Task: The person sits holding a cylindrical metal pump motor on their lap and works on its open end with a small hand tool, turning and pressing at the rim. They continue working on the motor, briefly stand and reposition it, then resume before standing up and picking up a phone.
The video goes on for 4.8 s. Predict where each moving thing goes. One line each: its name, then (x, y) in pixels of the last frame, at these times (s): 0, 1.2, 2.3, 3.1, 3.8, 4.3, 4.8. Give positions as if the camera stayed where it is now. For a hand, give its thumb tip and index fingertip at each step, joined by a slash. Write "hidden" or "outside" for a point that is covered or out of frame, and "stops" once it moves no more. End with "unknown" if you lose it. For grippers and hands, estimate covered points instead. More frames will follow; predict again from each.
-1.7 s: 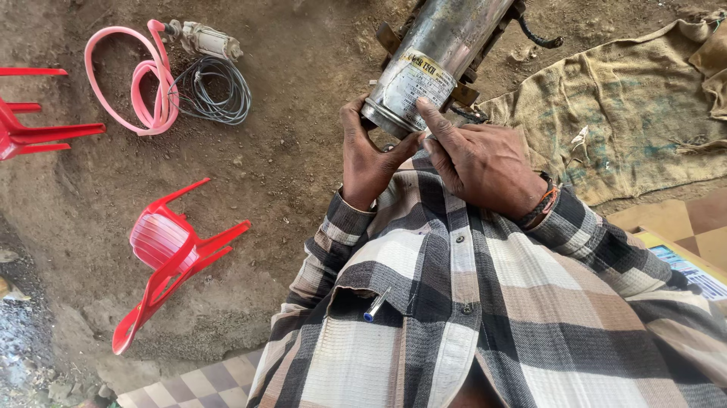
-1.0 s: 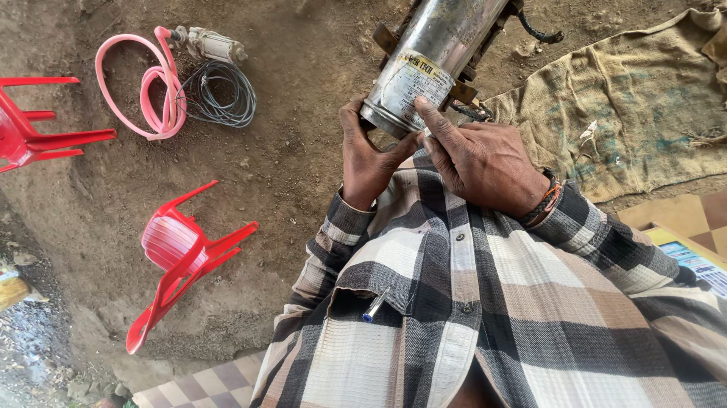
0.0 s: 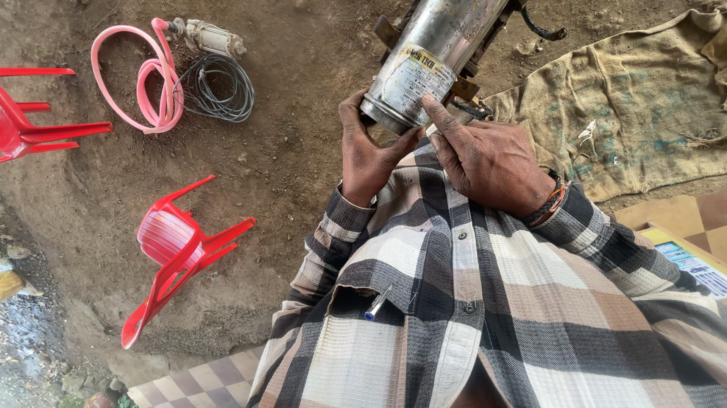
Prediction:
cylindrical steel pump motor: (434, 53) (422, 57) stops
right hand: (436, 142)/(428, 94) (432, 144)/(424, 98) (426, 147)/(416, 99) (425, 145)/(409, 101) (425, 143)/(411, 98) stops

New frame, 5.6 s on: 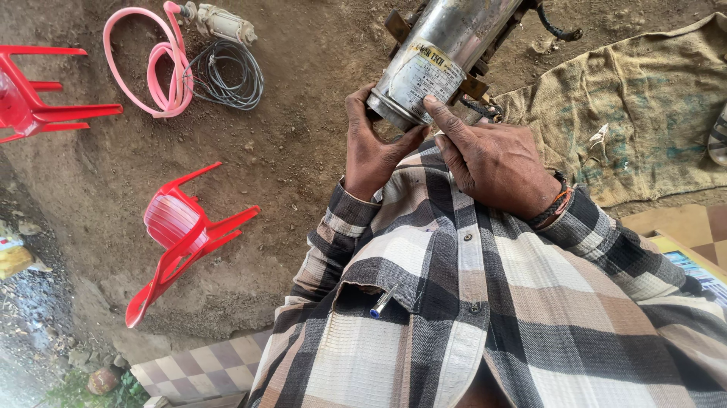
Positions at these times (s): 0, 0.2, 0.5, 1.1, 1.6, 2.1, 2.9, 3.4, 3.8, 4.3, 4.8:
left hand: (428, 131)/(378, 86) (427, 129)/(378, 85) (427, 130)/(377, 86) (428, 130)/(378, 84) (429, 130)/(378, 83) (427, 128)/(379, 82) (418, 125)/(375, 88) (407, 122)/(377, 94) stops
right hand: (440, 144)/(431, 95) (440, 144)/(432, 95) (439, 145)/(430, 94) (443, 145)/(435, 98) (448, 177)/(450, 174) (444, 177)/(447, 172) (448, 165)/(436, 157) (443, 149)/(433, 104) (442, 145)/(433, 102) stops

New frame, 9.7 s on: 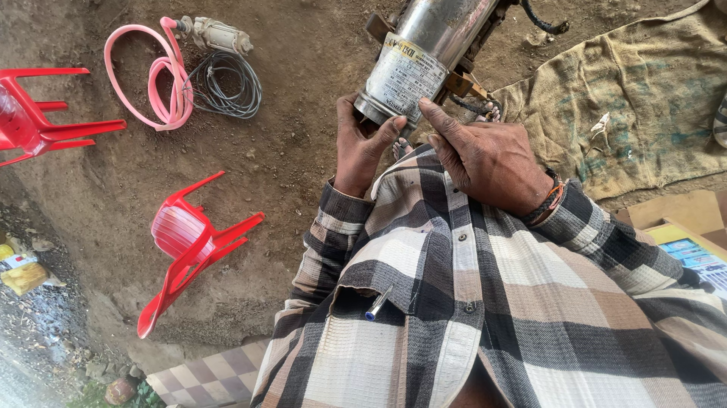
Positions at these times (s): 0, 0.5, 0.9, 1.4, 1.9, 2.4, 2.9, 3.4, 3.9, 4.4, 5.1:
left hand: (399, 123)/(370, 97) (399, 121)/(371, 96) (396, 124)/(368, 97) (395, 122)/(367, 97) (389, 123)/(363, 95) (383, 119)/(366, 94) stops
right hand: (433, 144)/(425, 96) (434, 143)/(426, 97) (426, 167)/(411, 124) (434, 142)/(426, 96) (429, 150)/(420, 97) (426, 150)/(416, 96) (426, 151)/(418, 96) (428, 155)/(416, 102) (426, 155)/(415, 107) (429, 149)/(420, 99) (433, 145)/(428, 96)

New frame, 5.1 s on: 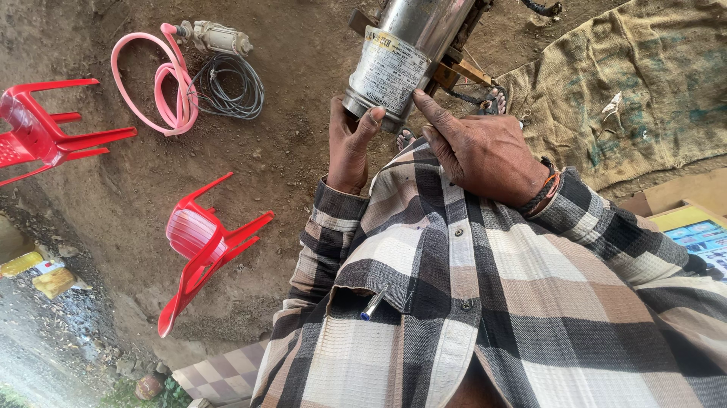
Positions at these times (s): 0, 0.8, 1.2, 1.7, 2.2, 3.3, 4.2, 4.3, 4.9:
left hand: (379, 113)/(362, 91) (379, 113)/(362, 91) (378, 113)/(362, 92) (377, 112)/(359, 90) (377, 111)/(359, 90) (391, 112)/(367, 88) (394, 115)/(364, 87) (394, 116)/(362, 86) (400, 123)/(357, 85)

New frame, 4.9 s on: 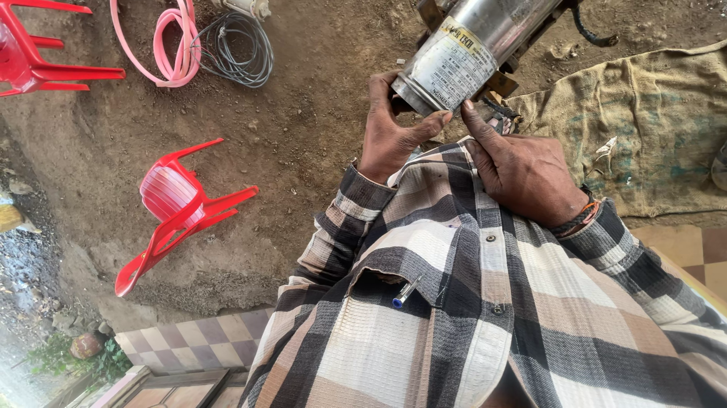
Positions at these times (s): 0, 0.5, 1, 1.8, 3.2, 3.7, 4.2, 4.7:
cylindrical steel pump motor: (470, 42) (471, 44) (468, 45) (469, 43) (469, 41) (482, 28) (485, 27) (477, 32)

